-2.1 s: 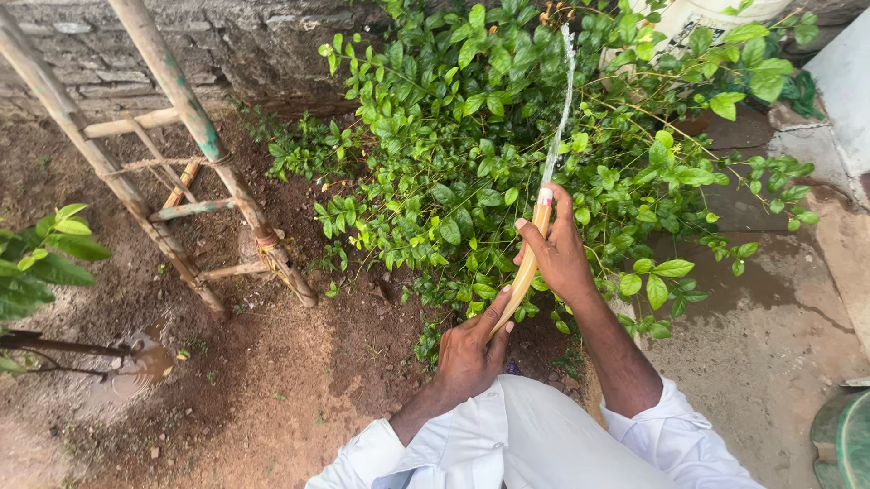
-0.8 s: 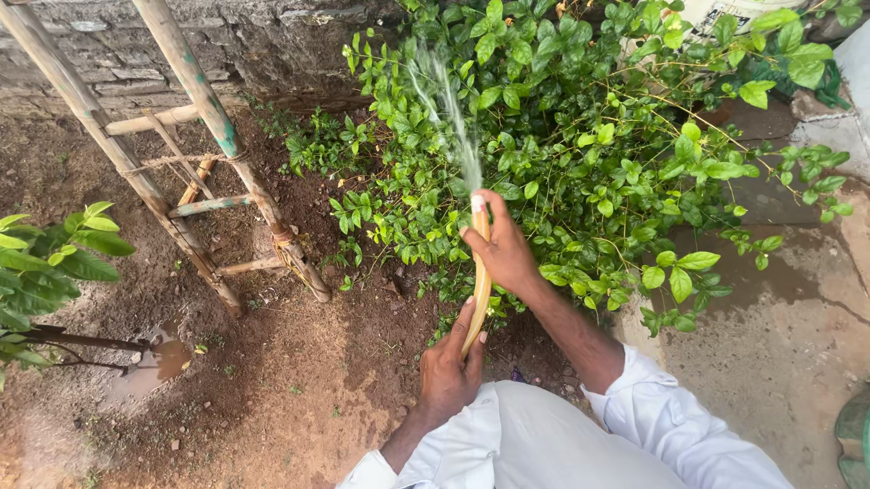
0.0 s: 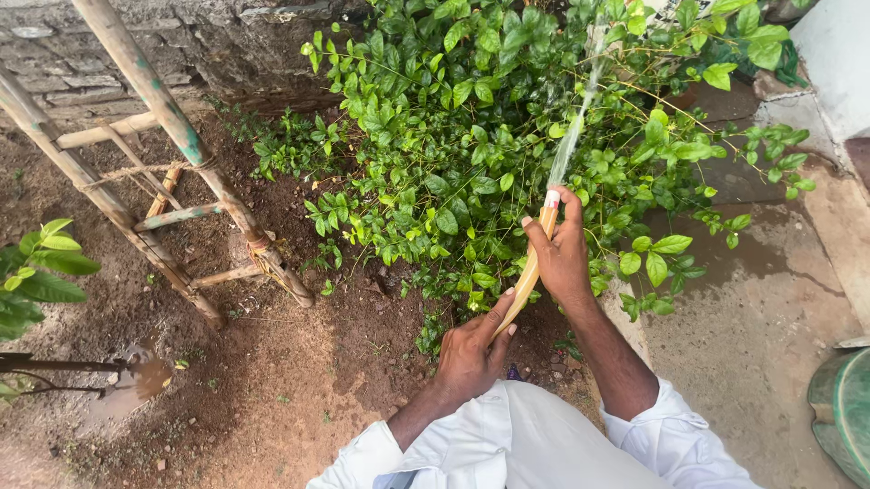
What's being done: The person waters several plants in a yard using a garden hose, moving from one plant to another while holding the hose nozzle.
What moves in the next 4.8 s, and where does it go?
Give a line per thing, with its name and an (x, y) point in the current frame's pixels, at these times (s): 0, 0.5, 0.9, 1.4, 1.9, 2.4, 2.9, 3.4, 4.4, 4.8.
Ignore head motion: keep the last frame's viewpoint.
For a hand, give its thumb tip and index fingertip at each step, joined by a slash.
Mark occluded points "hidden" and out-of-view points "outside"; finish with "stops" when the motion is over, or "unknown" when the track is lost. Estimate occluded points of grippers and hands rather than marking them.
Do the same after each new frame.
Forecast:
yellow garden hose: (531, 266) (528, 287) (506, 275) (453, 292) (474, 283) (534, 296) (556, 263) (526, 262) (498, 267) (533, 269)
left hand: (510, 329)/(509, 285) (505, 337)/(507, 295) (493, 341)/(488, 296) (459, 349)/(440, 310) (469, 345)/(456, 303) (509, 347)/(513, 306) (524, 327)/(531, 284) (510, 328)/(509, 284) (490, 330)/(482, 288) (508, 330)/(509, 289)
right hand: (528, 220)/(553, 187) (532, 243)/(552, 228) (495, 233)/(509, 205) (430, 253)/(436, 227) (467, 235)/(483, 204) (546, 251)/(563, 239) (559, 214)/(587, 186) (513, 216)/(533, 178) (485, 220)/(504, 182) (540, 223)/(566, 198)

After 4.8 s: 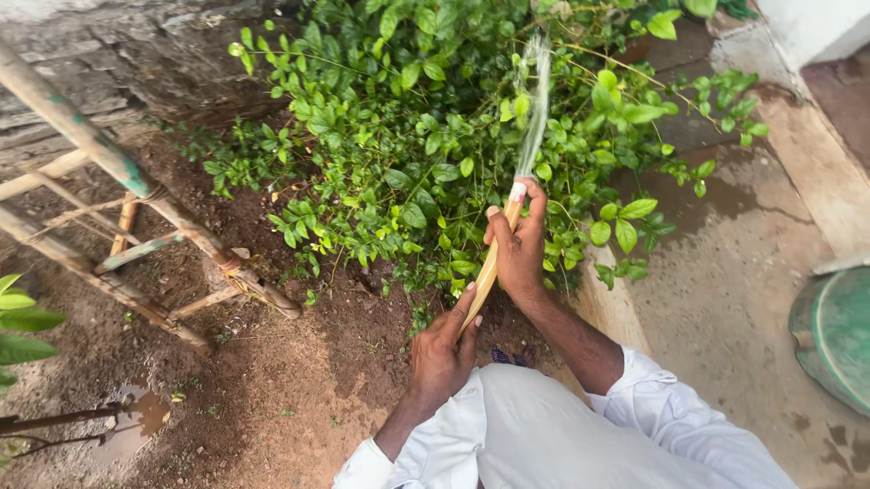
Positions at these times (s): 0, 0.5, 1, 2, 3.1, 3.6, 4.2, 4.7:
yellow garden hose: (492, 258) (499, 271) (494, 255) (460, 257) (400, 285) (386, 288) (375, 284) (396, 270)
left hand: (476, 322)/(470, 283) (480, 329)/(479, 288) (476, 323)/(471, 279) (460, 321)/(446, 281) (415, 342)/(391, 308) (398, 347)/(373, 315) (383, 347)/(359, 316) (397, 335)/(376, 302)
right hand: (493, 211)/(515, 181) (502, 224)/(524, 202) (492, 206)/(511, 175) (437, 210)/(452, 165) (368, 249)/(371, 202) (360, 252)/(367, 207) (354, 248)/(369, 203) (378, 236)/(395, 192)

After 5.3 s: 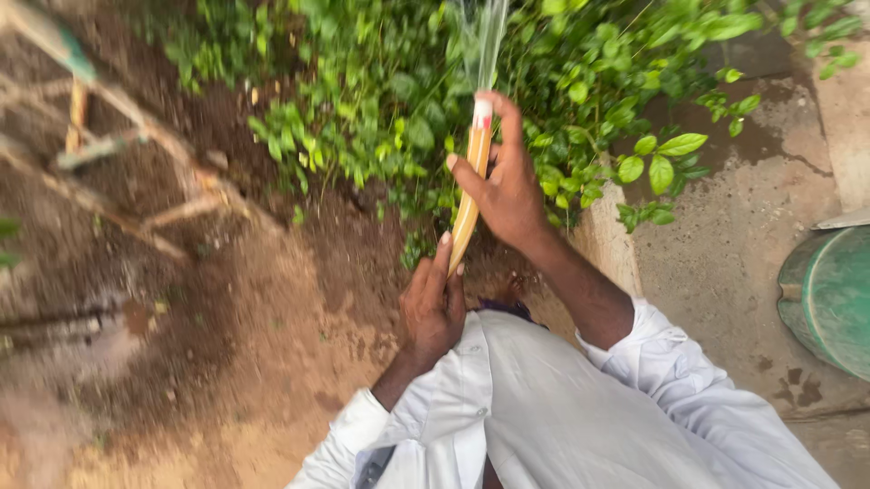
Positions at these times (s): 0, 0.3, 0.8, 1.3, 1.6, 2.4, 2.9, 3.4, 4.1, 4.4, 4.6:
yellow garden hose: (470, 197) (484, 191) (492, 146) (550, 58) (550, 49) (556, 87) (543, 103) (525, 105) (479, 137) (495, 138) (505, 140)
left hand: (455, 270)/(443, 233) (467, 262)/(456, 225) (470, 229)/(461, 186) (556, 144)/(546, 82) (549, 126)/(540, 72) (572, 148)/(542, 92) (559, 151)/(535, 95) (537, 164)/(478, 106) (514, 180)/(460, 138) (527, 182)/(475, 139) (538, 186)/(490, 142)
right hand: (452, 162)/(482, 96) (467, 153)/(508, 88) (483, 96)/(525, 30) outside outside (532, 4)/outside (519, 24)/outside (505, 32)/outside (428, 76)/(430, 14) (447, 78)/(448, 10) (461, 79)/(468, 15)

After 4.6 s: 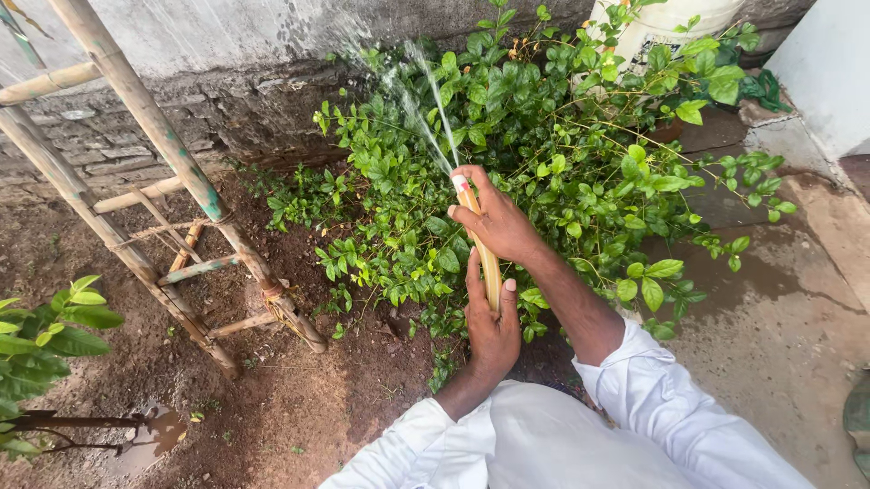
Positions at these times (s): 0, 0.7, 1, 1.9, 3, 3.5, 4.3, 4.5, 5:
yellow garden hose: (484, 250) (517, 249) (523, 250) (500, 272) (468, 300) (506, 279) (531, 274) (524, 275) (516, 284)
left hand: (508, 284)/(473, 251) (524, 289)/(503, 251) (529, 290)/(508, 253) (517, 308)/(488, 269) (487, 331)/(456, 297) (514, 315)/(492, 278) (529, 310)/(516, 272) (526, 310)/(513, 271) (515, 321)/(501, 283)
right hand: (452, 209)/(458, 172) (504, 201)/(522, 167) (514, 203)/(533, 171) (479, 226)/(488, 191) (443, 261)/(444, 232) (493, 234)/(511, 200) (527, 234)/(546, 204) (519, 236)/(540, 204) (506, 248)/(531, 209)

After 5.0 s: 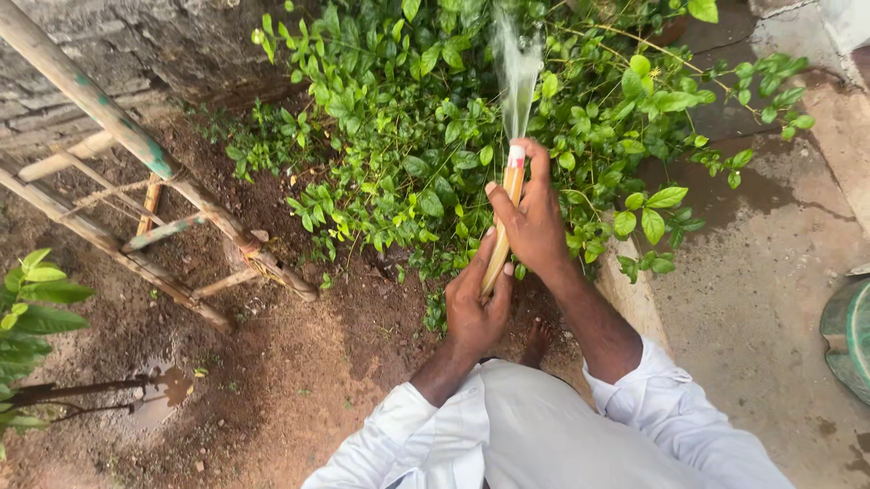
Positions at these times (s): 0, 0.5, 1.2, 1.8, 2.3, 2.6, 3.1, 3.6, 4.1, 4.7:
yellow garden hose: (504, 228) (500, 233) (498, 233) (506, 167) (516, 131) (513, 138) (500, 172) (479, 188) (488, 179) (506, 169)
left hand: (505, 268)/(488, 228) (502, 271)/(484, 230) (503, 274)/(484, 232) (513, 212)/(488, 168) (532, 175)/(498, 120) (527, 181)/(493, 128) (514, 204)/(481, 159) (501, 223)/(466, 184) (503, 218)/(470, 174) (518, 206)/(490, 162)
right hand: (492, 188)/(518, 141) (490, 187)/(513, 144) (487, 189)/(511, 146) (494, 117)/(521, 70) (498, 64)/(520, 17) (493, 75)/(516, 29) (478, 114)/(494, 78) (453, 138)/(461, 102) (465, 124)/(481, 85) (489, 113)/(508, 71)

